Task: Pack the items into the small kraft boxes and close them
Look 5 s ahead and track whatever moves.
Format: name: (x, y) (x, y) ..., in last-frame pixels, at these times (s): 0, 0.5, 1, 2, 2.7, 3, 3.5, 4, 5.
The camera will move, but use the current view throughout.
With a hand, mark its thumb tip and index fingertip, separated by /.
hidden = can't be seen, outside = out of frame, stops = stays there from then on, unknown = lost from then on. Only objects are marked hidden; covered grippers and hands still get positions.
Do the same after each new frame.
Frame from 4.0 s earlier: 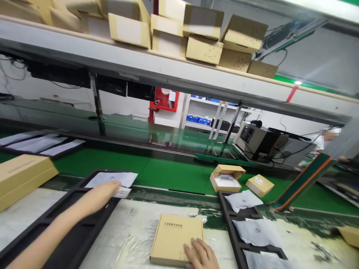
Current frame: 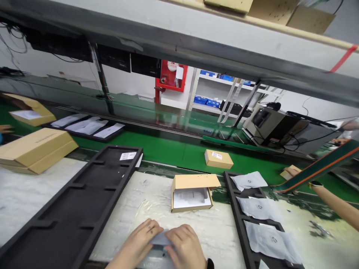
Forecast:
item in gray protective bag: (160, 242) (165, 235) (167, 233) (184, 219) (190, 229) (185, 232) (186, 230) (186, 231) (183, 200)
left hand: (150, 243)/(166, 234) (158, 234)/(161, 229) (158, 216)/(159, 223) (186, 224)/(184, 224) (181, 215)/(183, 223) (198, 205)/(200, 200) (198, 201)/(198, 204) (193, 189)/(192, 188) (181, 212)/(186, 209)
right hand: (166, 250)/(163, 237) (180, 235)/(175, 238) (181, 234)/(181, 236) (192, 228)/(190, 216) (191, 238)/(191, 224) (192, 243)/(190, 227) (193, 242)/(191, 227) (194, 243)/(191, 228) (191, 200)/(183, 192)

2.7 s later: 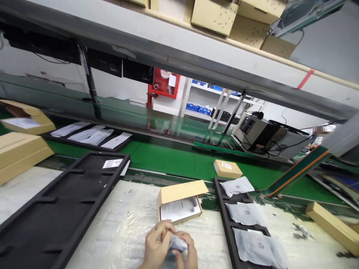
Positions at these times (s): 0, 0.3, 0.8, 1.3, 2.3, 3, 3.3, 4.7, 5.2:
small kraft box: (180, 203) (181, 199) (181, 196) (182, 198) (179, 201) (178, 200) (178, 200) (179, 200) (178, 196)
item in gray protective bag: (177, 242) (172, 245) (173, 244) (173, 245) (171, 210) (173, 208) (174, 207) (183, 207) (182, 201)
left hand: (168, 227)/(170, 235) (187, 214)/(189, 208) (187, 210)/(187, 212) (181, 197)/(181, 196) (169, 223)/(175, 220) (165, 221)/(170, 218) (166, 220)/(169, 212) (183, 189)/(189, 184) (178, 188)/(184, 184)
right hand: (178, 252)/(178, 236) (179, 257)/(177, 240) (180, 256)/(178, 239) (181, 257)/(179, 241) (179, 209)/(171, 201) unknown

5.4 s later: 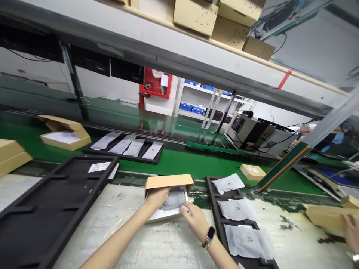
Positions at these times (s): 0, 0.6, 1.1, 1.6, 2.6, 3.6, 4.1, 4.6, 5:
small kraft box: (168, 196) (169, 191) (169, 191) (169, 194) (169, 205) (169, 209) (166, 209) (162, 205) (160, 195)
white barcode label: (99, 167) (99, 167) (99, 167) (99, 167) (99, 167) (99, 167) (100, 167) (141, 177) (158, 192)
left hand: (168, 186)/(175, 183) (171, 186)/(175, 185) (167, 198)/(172, 185) (165, 206)/(167, 193) (146, 215)/(152, 197) (142, 239)/(152, 217) (103, 164)/(102, 160) (137, 175)/(145, 169) (162, 198)/(172, 191)
right hand: (186, 212)/(180, 209) (184, 210)/(181, 208) (185, 211)/(178, 205) (188, 211)/(185, 207) (191, 214)/(185, 200) (189, 228)/(186, 216) unknown

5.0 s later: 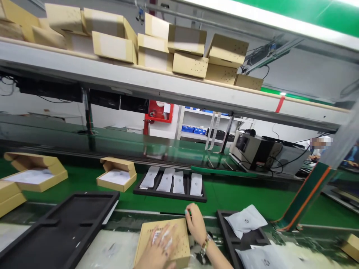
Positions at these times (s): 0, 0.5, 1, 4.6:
small kraft box: (164, 243) (167, 219) (174, 194) outside
white barcode label: (162, 238) (168, 214) (175, 190) (205, 196)
black foam tray with gray bags: (171, 184) (177, 181) (198, 172) outside
left hand: (167, 249)/(179, 237) (172, 235)/(184, 219) (180, 204)/(188, 195) outside/(206, 263)
right hand: (186, 214)/(183, 213) (183, 195)/(180, 192) (204, 186)/(202, 182) (235, 258)/(228, 240)

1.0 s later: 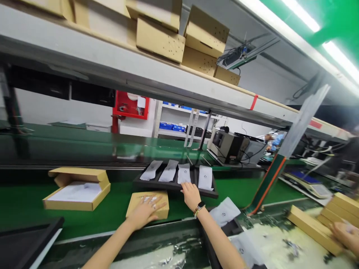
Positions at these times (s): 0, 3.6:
white barcode label: (149, 200) (185, 204)
left hand: (157, 215)/(166, 202) outside
right hand: (184, 190)/(181, 185) outside/(210, 250)

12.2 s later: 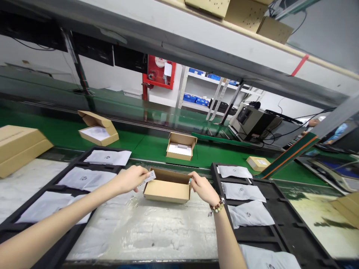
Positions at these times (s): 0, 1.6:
small kraft box: (168, 187) (160, 207)
white barcode label: (149, 177) (153, 198)
left hand: (154, 176)/(146, 183) (158, 215)/(161, 199)

